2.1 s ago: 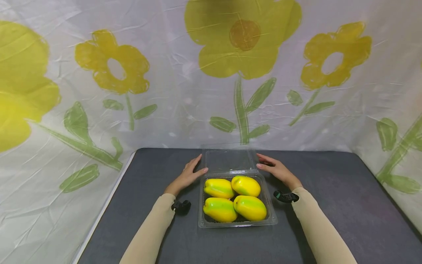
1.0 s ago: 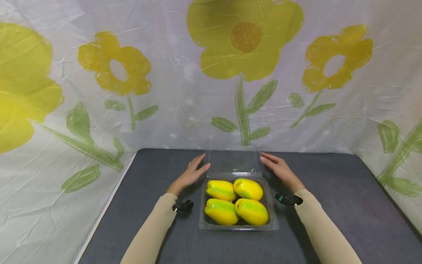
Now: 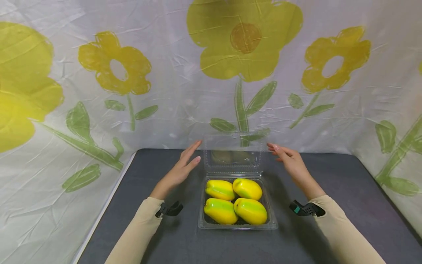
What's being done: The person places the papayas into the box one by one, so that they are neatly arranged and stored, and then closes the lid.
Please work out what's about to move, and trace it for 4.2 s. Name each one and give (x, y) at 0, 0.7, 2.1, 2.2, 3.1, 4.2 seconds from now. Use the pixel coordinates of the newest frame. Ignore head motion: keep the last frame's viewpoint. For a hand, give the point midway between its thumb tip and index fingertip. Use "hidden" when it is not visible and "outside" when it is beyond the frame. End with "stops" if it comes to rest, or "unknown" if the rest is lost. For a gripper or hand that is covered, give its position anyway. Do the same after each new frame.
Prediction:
left hand: (197, 149) (192, 166) (195, 201) (195, 202) (199, 204) (201, 210)
right hand: (266, 145) (273, 159) (271, 194) (270, 195) (267, 205) (266, 211)

